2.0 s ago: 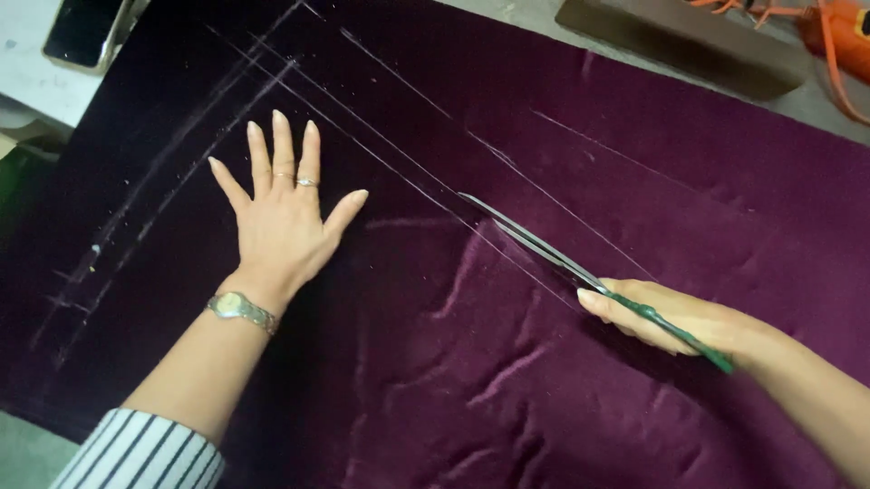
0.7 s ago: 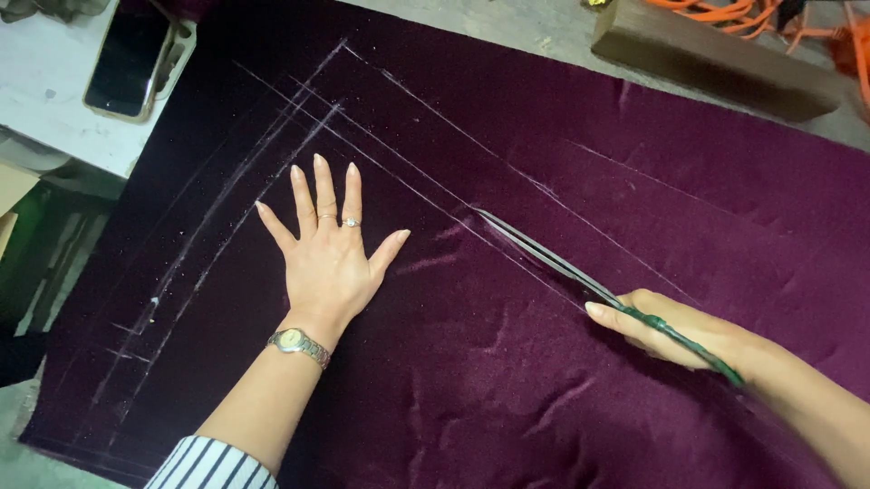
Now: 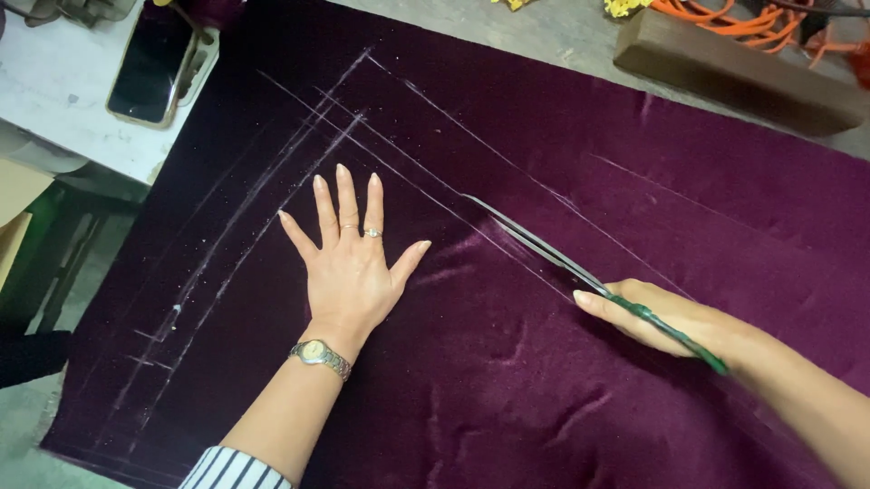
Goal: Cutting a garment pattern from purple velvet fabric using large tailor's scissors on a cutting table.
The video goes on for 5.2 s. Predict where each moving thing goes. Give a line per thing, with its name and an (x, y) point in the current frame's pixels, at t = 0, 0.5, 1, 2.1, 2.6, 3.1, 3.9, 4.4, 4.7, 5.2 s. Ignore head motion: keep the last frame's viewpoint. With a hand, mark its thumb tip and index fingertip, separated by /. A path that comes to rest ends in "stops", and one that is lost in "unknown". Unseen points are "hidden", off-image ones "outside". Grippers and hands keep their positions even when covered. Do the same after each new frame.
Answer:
green-handled tailor's scissors: (598, 287) (571, 266) (567, 265) (507, 234) (491, 221) (464, 195) (450, 188) (430, 176) (420, 171) (405, 166)
left hand: (427, 242)/(373, 176) (424, 242)/(370, 176) (420, 242)/(366, 176) (330, 197)/(267, 129) (328, 191)/(266, 125) (328, 189)/(266, 121) (326, 189)/(261, 122) (325, 190)/(257, 123) stops
right hand: (576, 302)/(624, 319) (547, 279)/(596, 302) (538, 280)/(602, 301) (490, 251)/(528, 274) (469, 239)/(522, 260) (438, 211)/(490, 231) (426, 202)/(475, 228) (407, 189)/(459, 210) (399, 188)/(448, 218) (380, 180)/(430, 212)

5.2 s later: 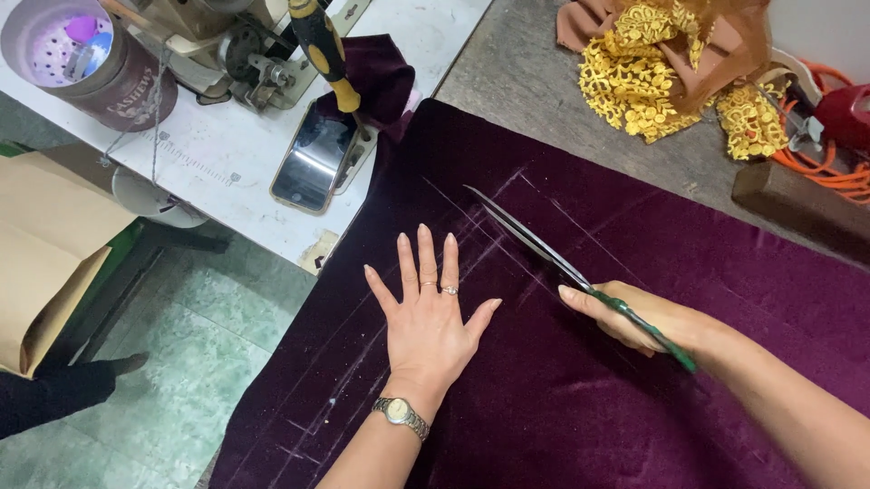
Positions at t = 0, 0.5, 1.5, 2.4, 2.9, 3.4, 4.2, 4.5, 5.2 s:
green-handled tailor's scissors: (585, 284) (580, 282) (662, 355) outside outside outside outside outside outside
left hand: (498, 300)/(449, 235) (499, 301)/(450, 235) (492, 299)/(442, 238) (187, 482)/(211, 440) (232, 474)/(243, 454) outside/(220, 461) outside/(209, 479) outside/(201, 486) outside
right hand: (560, 294)/(606, 330) (560, 295)/(605, 318) (694, 371)/(656, 358) outside outside outside outside outside outside

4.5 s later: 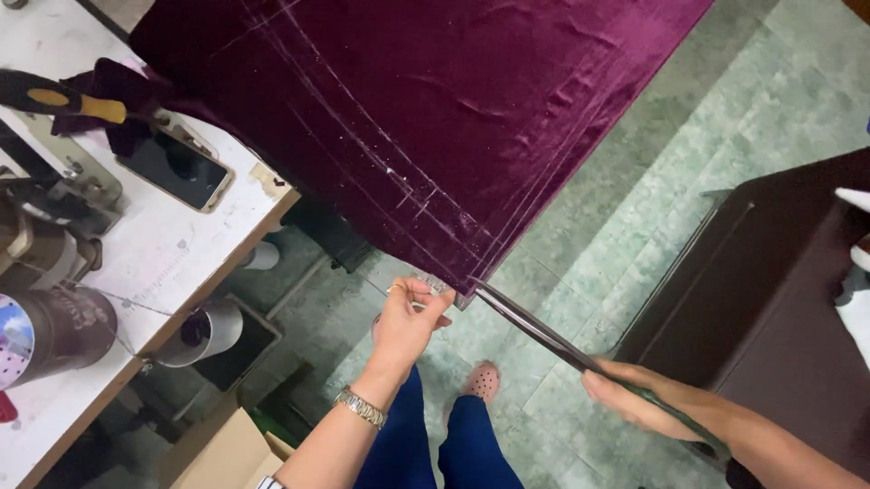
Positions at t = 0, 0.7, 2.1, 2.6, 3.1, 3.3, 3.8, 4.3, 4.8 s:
green-handled tailor's scissors: (587, 364) (555, 355) (558, 357) (534, 341) (541, 342) (524, 329) (505, 314) (480, 290) (466, 286)
purple velvet offcut strip: (324, 193) (321, 190) (317, 194) (313, 192) (309, 189) (309, 186) (309, 187) (305, 184) (301, 185)
left hand: (451, 291)/(428, 295) (456, 282)/(459, 294) stops
right hand: (586, 374)/(575, 357) (552, 366)/(555, 345) (550, 368)/(565, 400) (526, 352)/(535, 339) (533, 349)/(531, 346) (510, 337)/(505, 347) (474, 321)/(474, 342) (463, 294)/(465, 329) (449, 293)/(498, 331)

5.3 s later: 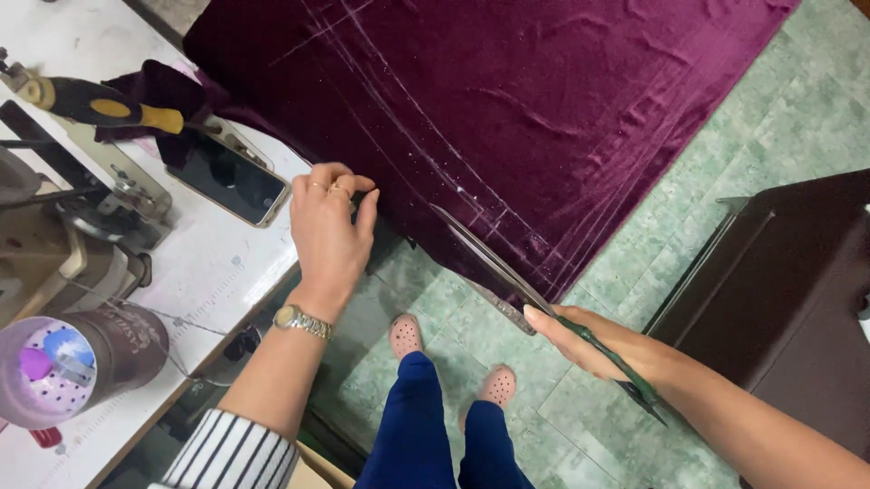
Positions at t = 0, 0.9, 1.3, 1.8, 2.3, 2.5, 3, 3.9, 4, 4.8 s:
green-handled tailor's scissors: (536, 299) (512, 277) (501, 273) (478, 252) (468, 246) (457, 238) (470, 251) (444, 218) (426, 204) (415, 188)
purple velvet offcut strip: (378, 198) (376, 197) (375, 194) (364, 183) (360, 179) (358, 180) (345, 174) (329, 148) (328, 147) (323, 142)
left hand: (375, 192)/(369, 187) (370, 189)/(364, 182) (366, 183)/(361, 173) (340, 174)/(348, 174) (334, 171)/(343, 174) (335, 171)/(342, 175) (326, 161)/(334, 152) (297, 126)/(284, 96) stops
right hand: (520, 310)/(566, 340) (496, 280)/(509, 325) (483, 280)/(534, 313) (456, 256)/(496, 291) (449, 253)/(493, 292) (432, 238)/(476, 279) (449, 250)/(478, 301) (417, 224)/(452, 278) (406, 209)/(465, 262) (387, 192)/(427, 237)

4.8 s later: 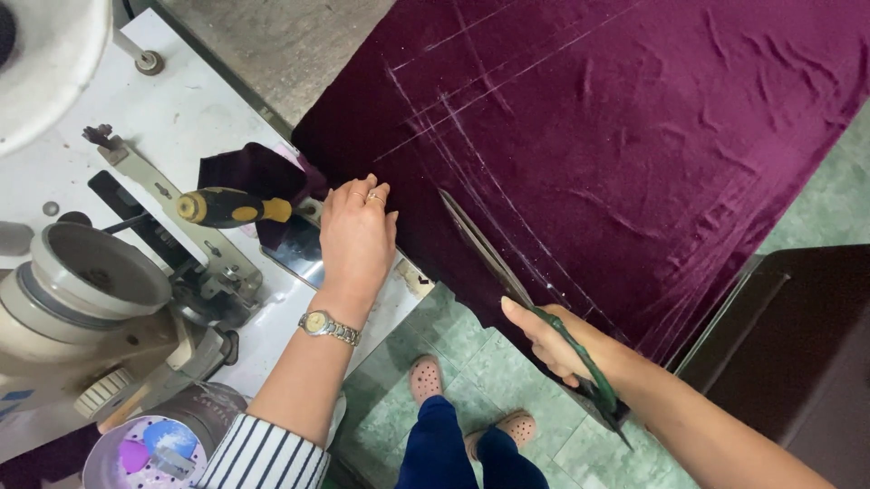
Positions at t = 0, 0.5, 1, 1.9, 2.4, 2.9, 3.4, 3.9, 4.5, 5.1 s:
green-handled tailor's scissors: (525, 299) (499, 270) (500, 273) (464, 245) (454, 238) (486, 231) (495, 200) (472, 174) (474, 167) (438, 144)
purple velvet offcut strip: (419, 234) (418, 231) (414, 231) (406, 227) (404, 226) (402, 216) (374, 184) (371, 178) (370, 183) (364, 180)
left hand: (394, 218)/(385, 190) (391, 219)/(381, 188) (390, 218)/(379, 192) (388, 224)/(376, 202) (390, 224)/(378, 206) (385, 221)/(382, 212) (442, 232)/(412, 234) (443, 235)/(411, 226) (447, 243)/(408, 221) (448, 242)/(408, 221)
right hand: (498, 302)/(535, 347) (470, 271)/(504, 314) (475, 273)/(513, 316) (442, 243)/(472, 285) (433, 234)/(460, 276) (480, 236)/(502, 275) (491, 202)/(512, 247) (464, 168)/(487, 220) (459, 159)/(492, 205) (420, 141)/(459, 186)

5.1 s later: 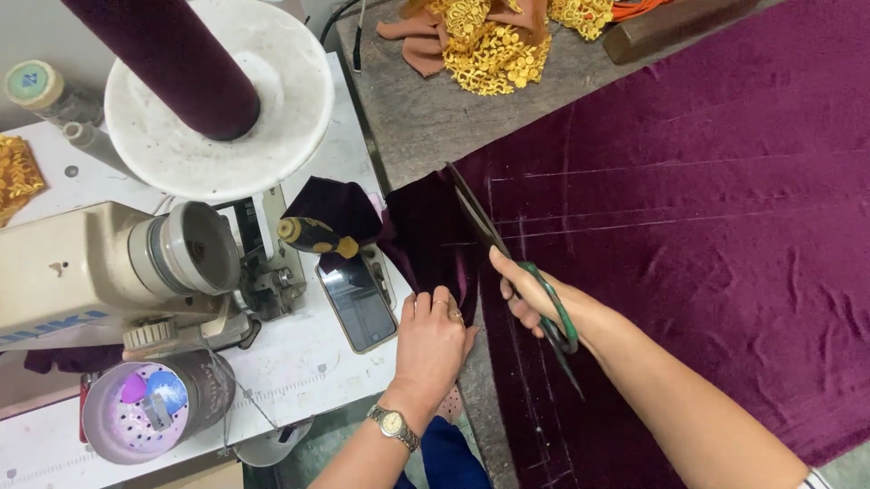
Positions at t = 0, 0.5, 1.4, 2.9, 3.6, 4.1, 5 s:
green-handled tailor's scissors: (503, 255) (503, 250) (509, 193) (596, 313) (497, 418) (524, 402) (480, 406)
purple velvet offcut strip: (430, 250) (433, 248) (452, 250) (538, 253) (534, 273) (544, 272) (523, 300)
left hand: (472, 333)/(449, 301) (463, 319)/(449, 302) (481, 293)/(460, 272) (410, 336)/(406, 338) (388, 343)/(391, 349) (356, 338)/(361, 344) (245, 384)/(257, 395)
right hand: (490, 248)/(504, 295) (483, 253)/(504, 279) (475, 230)/(491, 228) (581, 332)/(591, 344) (498, 429)/(501, 462) (524, 406)/(551, 459) (486, 400)/(475, 445)

